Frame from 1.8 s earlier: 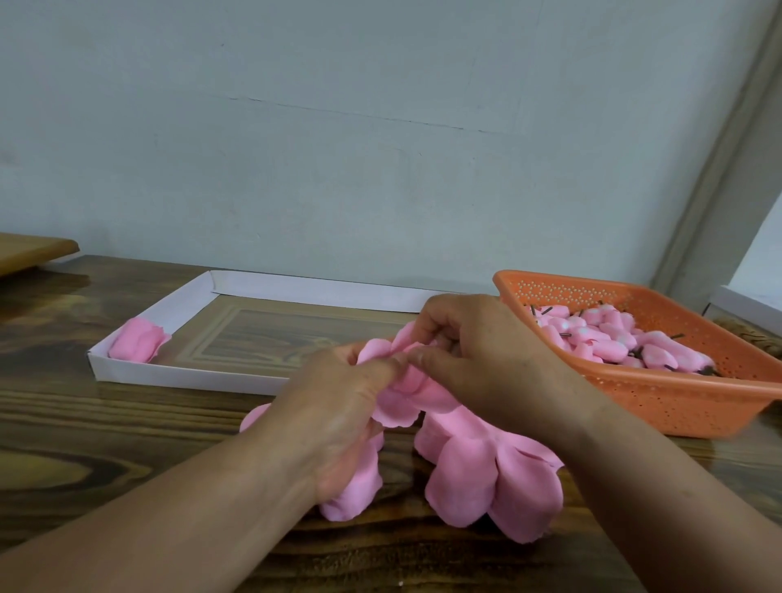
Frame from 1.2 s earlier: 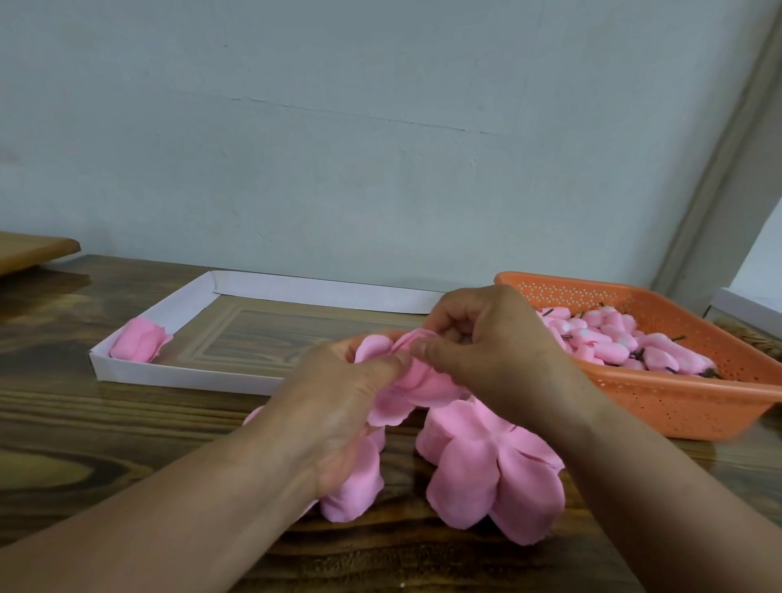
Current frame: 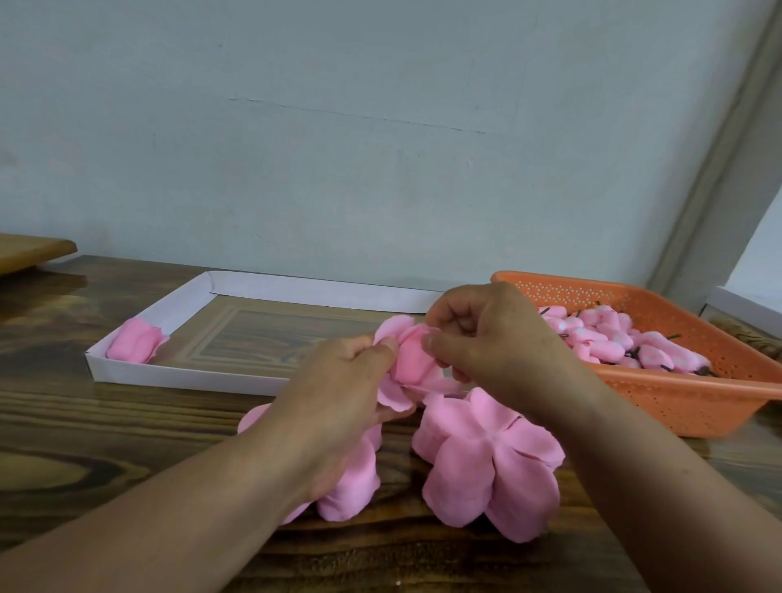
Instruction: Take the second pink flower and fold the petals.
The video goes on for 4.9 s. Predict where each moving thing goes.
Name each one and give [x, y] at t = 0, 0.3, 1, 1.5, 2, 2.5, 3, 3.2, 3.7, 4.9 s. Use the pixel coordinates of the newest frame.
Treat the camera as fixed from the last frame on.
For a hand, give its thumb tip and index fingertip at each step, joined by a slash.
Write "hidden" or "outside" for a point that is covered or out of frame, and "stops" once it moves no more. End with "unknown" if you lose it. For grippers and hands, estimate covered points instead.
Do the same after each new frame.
pink artificial rose: [409, 363] [411, 365] [408, 367] [414, 368] [411, 381] [417, 361] [421, 362] [422, 368] [422, 375] [429, 391]
left hand: [392, 338]/[420, 348] [397, 344]/[434, 352] [397, 351]/[427, 363] [382, 317]/[435, 356] [417, 379]/[433, 368] [373, 358]/[400, 349] [408, 382]/[426, 361] [405, 362]/[416, 354] [422, 367]/[432, 351] [427, 391]/[448, 390]
right hand: [429, 337]/[428, 342] [423, 344]/[421, 349] [415, 349]/[409, 352] [421, 350]/[428, 350] [411, 349]/[423, 360] [445, 339]/[445, 343] [437, 338]/[444, 343] [431, 347]/[438, 352] [418, 347]/[427, 355] [414, 359]/[411, 360]

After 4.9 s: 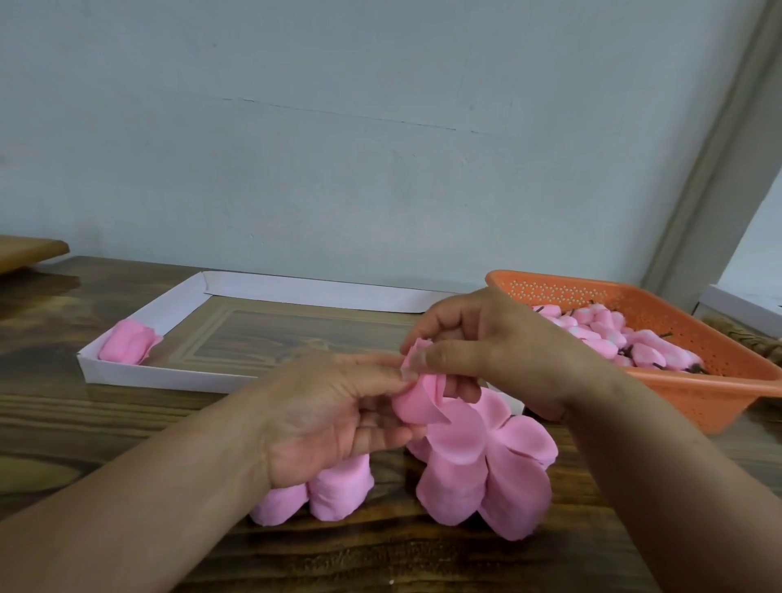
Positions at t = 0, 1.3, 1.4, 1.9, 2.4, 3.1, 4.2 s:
pink artificial rose: [422, 390] [437, 399] [437, 399] [426, 401] [415, 399] [416, 361] [412, 366]
left hand: [419, 390]/[440, 389] [436, 417]/[450, 415] [440, 423]/[449, 429] [427, 384]/[421, 396] [426, 363]/[418, 383] [419, 374]/[425, 338] [415, 372]/[442, 367]
right hand: [406, 358]/[404, 359] [433, 362]/[435, 367] [432, 362]/[439, 369] [432, 366]/[431, 375] [404, 375]/[422, 379] [427, 338]/[434, 349] [412, 352]/[424, 351]

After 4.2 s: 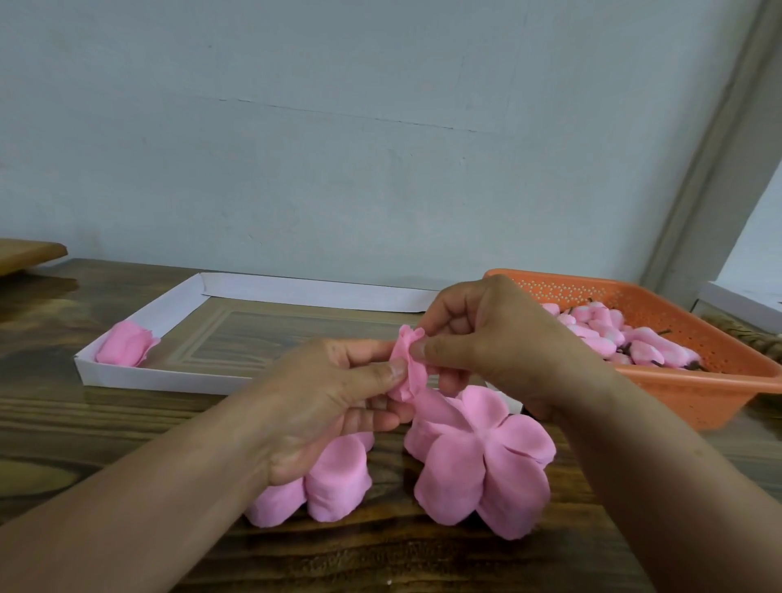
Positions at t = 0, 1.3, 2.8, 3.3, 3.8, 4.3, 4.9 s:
pink artificial rose: [409, 366] [404, 368] [410, 364] [405, 362] [400, 355] [386, 326] [386, 326]
left hand: [412, 371]/[439, 367] [376, 354]/[422, 376] [416, 365]/[439, 381] [408, 362]/[425, 380] [398, 351]/[405, 362] [378, 316]/[407, 339] [382, 314]/[407, 340]
right hand: [409, 352]/[421, 351] [393, 348]/[422, 347] [400, 333]/[426, 337] [398, 333]/[423, 338] [400, 321]/[409, 311] [397, 408]/[377, 284] [404, 379]/[403, 342]

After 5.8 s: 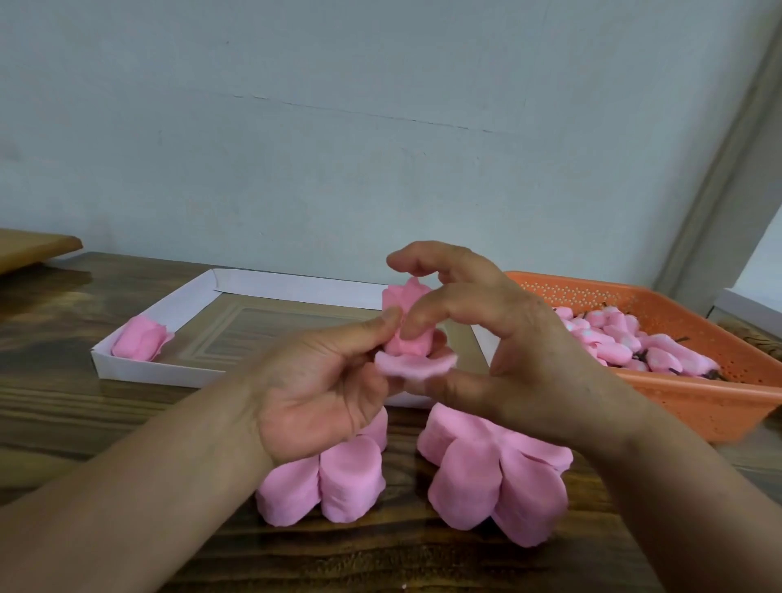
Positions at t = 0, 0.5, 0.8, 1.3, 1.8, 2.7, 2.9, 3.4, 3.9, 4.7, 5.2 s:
pink artificial rose: [409, 328] [431, 335] [432, 341] [427, 345] [430, 346] [438, 364] [437, 363] [443, 358] [421, 323] [425, 328] [434, 330]
left hand: [409, 315]/[443, 315] [414, 333]/[451, 326] [416, 352]/[449, 340] [412, 336]/[463, 335] [422, 348]/[463, 351] [435, 365]/[468, 366] [432, 358]/[469, 361] [422, 304]/[462, 346] [440, 336]/[449, 344] [424, 330]/[462, 321] [423, 351]/[449, 345]
right hand: [407, 376]/[395, 337] [423, 355]/[416, 349] [427, 352]/[422, 347] [432, 334]/[441, 335] [432, 329]/[426, 308] [432, 348]/[435, 351] [431, 348]/[433, 349] [432, 341]/[437, 343] [491, 300]/[481, 282] [454, 360]/[445, 327] [440, 359]/[421, 301]

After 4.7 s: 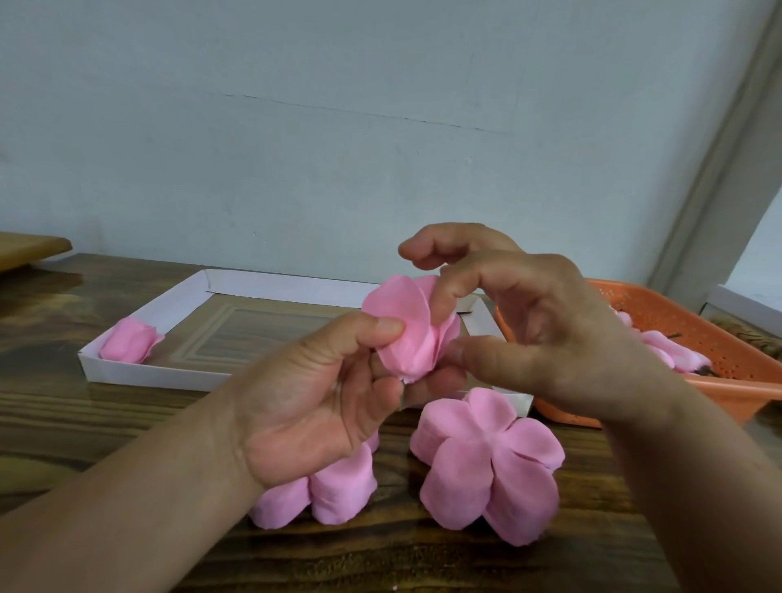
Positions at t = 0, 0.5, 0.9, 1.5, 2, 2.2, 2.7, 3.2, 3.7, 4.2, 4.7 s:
pink artificial rose: [412, 326] [421, 328] [426, 334] [436, 355] [436, 356] [437, 352] [435, 347] [436, 370] [445, 384] [438, 368] [425, 356]
left hand: [409, 328]/[449, 319] [406, 350]/[436, 344] [417, 369]/[447, 346] [425, 375]/[450, 349] [430, 380]/[450, 358] [423, 363]/[443, 360] [443, 347]/[459, 366] [422, 377]/[460, 389] [435, 396]/[466, 387] [417, 375]/[449, 377] [412, 364]/[442, 367]
right hand: [441, 359]/[431, 325] [428, 358]/[408, 299] [461, 355]/[436, 293] [462, 365]/[452, 333] [448, 346]/[440, 341] [466, 351]/[463, 344] [469, 387]/[449, 362] [436, 380]/[428, 370] [444, 365]/[406, 363] [476, 408]/[451, 353] [448, 391]/[441, 385]

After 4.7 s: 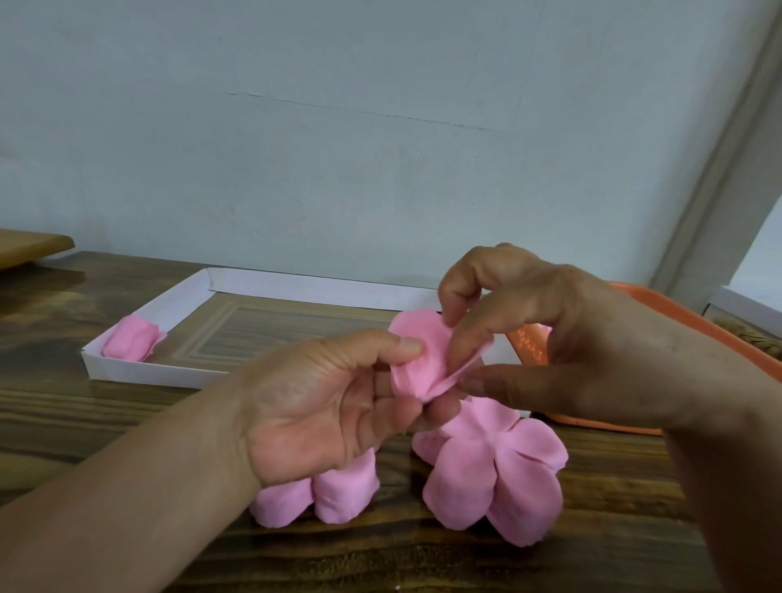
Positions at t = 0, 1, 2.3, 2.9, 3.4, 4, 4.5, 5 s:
pink artificial rose: [430, 356] [441, 386] [422, 374] [417, 375] hidden hidden [339, 345] [348, 343]
left hand: [417, 364]/[446, 367] [441, 399]/[461, 389] [425, 378]/[422, 367] [428, 380]/[422, 374] unknown
right hand: [453, 391]/[446, 385] [444, 378]/[450, 377] [428, 370]/[437, 359] [421, 363]/[438, 358] unknown

